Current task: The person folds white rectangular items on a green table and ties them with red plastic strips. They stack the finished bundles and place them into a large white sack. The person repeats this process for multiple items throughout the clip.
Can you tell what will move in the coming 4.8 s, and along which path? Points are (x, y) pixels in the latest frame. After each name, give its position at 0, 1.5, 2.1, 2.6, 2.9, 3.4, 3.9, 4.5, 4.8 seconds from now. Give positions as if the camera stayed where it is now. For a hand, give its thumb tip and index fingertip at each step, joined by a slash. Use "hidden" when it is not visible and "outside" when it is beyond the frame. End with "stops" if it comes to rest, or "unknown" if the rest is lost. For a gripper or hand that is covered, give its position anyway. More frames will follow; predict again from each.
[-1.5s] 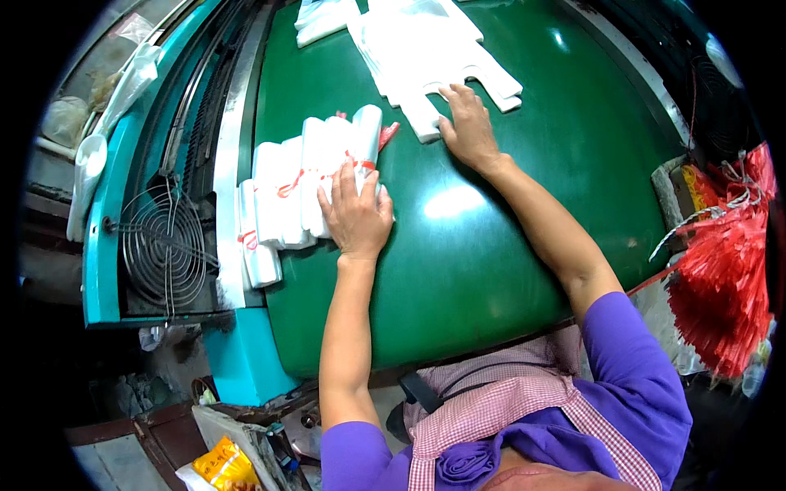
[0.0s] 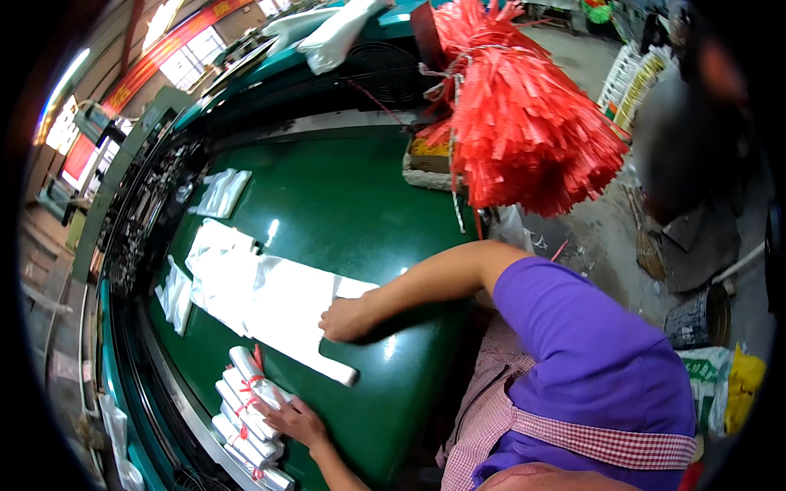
white plastic bag stack: (301, 313) (333, 338) (354, 346) (386, 363) (388, 371) (396, 361) (402, 396) (363, 383) (385, 378)
red plastic strip: hidden hidden hidden hidden hidden hidden (476, 214) (321, 377) (333, 384)
left hand: (297, 396)/(276, 386) (352, 362)/(348, 355) (374, 389)/(372, 371) (371, 385)/(373, 365) (410, 395)/(400, 377) (384, 377)/(371, 367) (397, 400)/(391, 394) (360, 388)/(355, 374) (365, 376)/(356, 366)
right hand: (342, 332)/(343, 328) (378, 373)/(349, 353) (386, 327)/(373, 330) (412, 344)/(392, 359) (431, 370)/(406, 361) (401, 278)/(398, 266) (469, 235)/(468, 234) (404, 389)/(406, 389) (385, 375)/(383, 378)

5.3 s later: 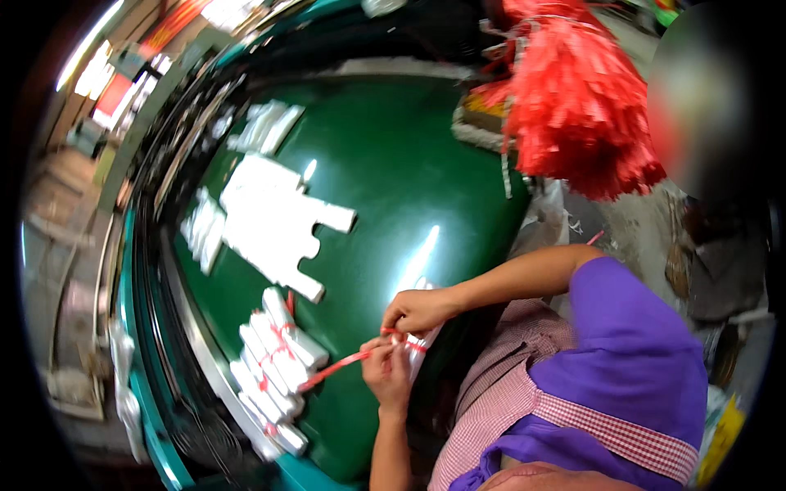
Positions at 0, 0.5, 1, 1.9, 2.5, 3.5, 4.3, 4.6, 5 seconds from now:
white plastic bag stack: (415, 344) (381, 362) (258, 322) (272, 313) stops
white plastic bag stack: (276, 227) (276, 227) (275, 229) (354, 297) (350, 295) (365, 302) (394, 324) (401, 314) (399, 347)
red plastic strip: (368, 354) (382, 330) (284, 299) (266, 302) stops
left hand: (404, 345)/(398, 347) (332, 333)/(326, 336) (304, 323)/(296, 318) (383, 393)/(389, 380) (389, 362)/(387, 342) (370, 355)/(371, 338) (401, 366)/(396, 342) (382, 327)/(371, 313) (397, 350)/(390, 346)
right hand: (394, 334)/(385, 341) (426, 346)/(390, 343) (300, 253)/(302, 246) (467, 323)/(415, 310) (395, 335)/(398, 328) (382, 276)/(368, 276) (433, 338)/(406, 323) (391, 259)/(390, 249) (467, 125)/(466, 129)

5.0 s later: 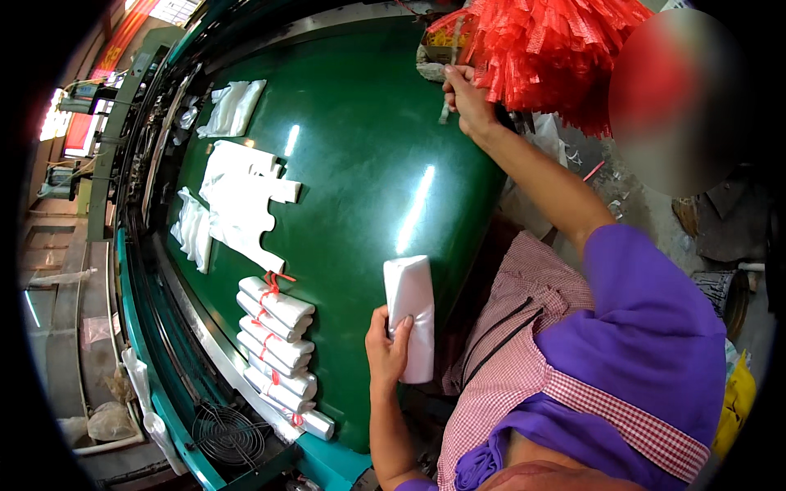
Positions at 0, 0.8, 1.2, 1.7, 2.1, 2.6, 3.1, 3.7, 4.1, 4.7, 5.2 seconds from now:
white plastic bag stack: (410, 317) (392, 335) (368, 322) (386, 304) (383, 308) (387, 336) (264, 283) stops
white plastic bag stack: (243, 199) (243, 199) (243, 199) (243, 199) (243, 199) (243, 199) (241, 218) (351, 259) (356, 270) (350, 254) (345, 257)
red plastic strip: (469, 68) (409, 166) (391, 326) (346, 306) (374, 324) (365, 333) (266, 278) (261, 270) stops
left hand: (408, 318)/(401, 314) (387, 345)/(384, 322) (365, 323)/(359, 310) (362, 310)/(365, 309) (390, 325)/(390, 327) (345, 312)/(352, 313) (311, 289)/(292, 281) (429, 342)/(397, 311) (411, 360)/(413, 337) (381, 296)/(364, 286) (362, 286)/(362, 285)
right hand: (445, 68)/(444, 72) (397, 258)/(390, 254) (429, 343)/(425, 334) (393, 335)/(389, 330) (379, 326)/(375, 326) (410, 317)/(378, 315) (266, 239)/(263, 236) (369, 282)/(341, 271) (475, 291)/(410, 275) (389, 289)/(392, 277) (384, 306)/(360, 283)

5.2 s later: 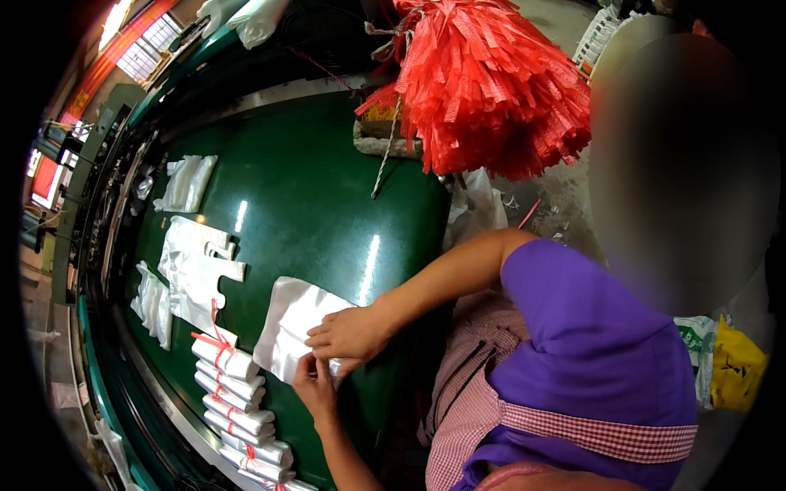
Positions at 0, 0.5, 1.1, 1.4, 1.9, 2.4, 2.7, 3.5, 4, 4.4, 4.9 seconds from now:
white plastic bag stack: (301, 329) (297, 332) (348, 347) (357, 363) (369, 362) (362, 420) (340, 400) (339, 385) (335, 401) (228, 357) (219, 360)
white plastic bag stack: (196, 270) (196, 270) (196, 270) (196, 270) (196, 270) (196, 270) (196, 270) (196, 270) (196, 270) (196, 270) (230, 289)
red plastic strip: hidden hidden hidden hidden hidden (385, 320) (283, 397) (313, 401) (321, 404) (216, 337) (214, 352)
left hand: (320, 356)/(320, 355) (327, 368)/(320, 358) (337, 374)/(330, 358) (379, 393)/(366, 371) (364, 372)/(348, 362) (363, 428)/(358, 407) (349, 391)/(342, 374) (363, 385)/(358, 390) (309, 381)/(312, 386) (256, 353)/(231, 341) (261, 361)/(241, 355)
right hand: (344, 372)/(319, 352) (361, 345)/(361, 352) (381, 327)/(364, 344) (404, 373)/(369, 353) (353, 159)/(335, 159) (429, 409)/(426, 403) (381, 412)/(381, 406) (348, 371)/(339, 381) (365, 378)/(340, 383) (239, 348)/(228, 342) (260, 307)/(260, 293)

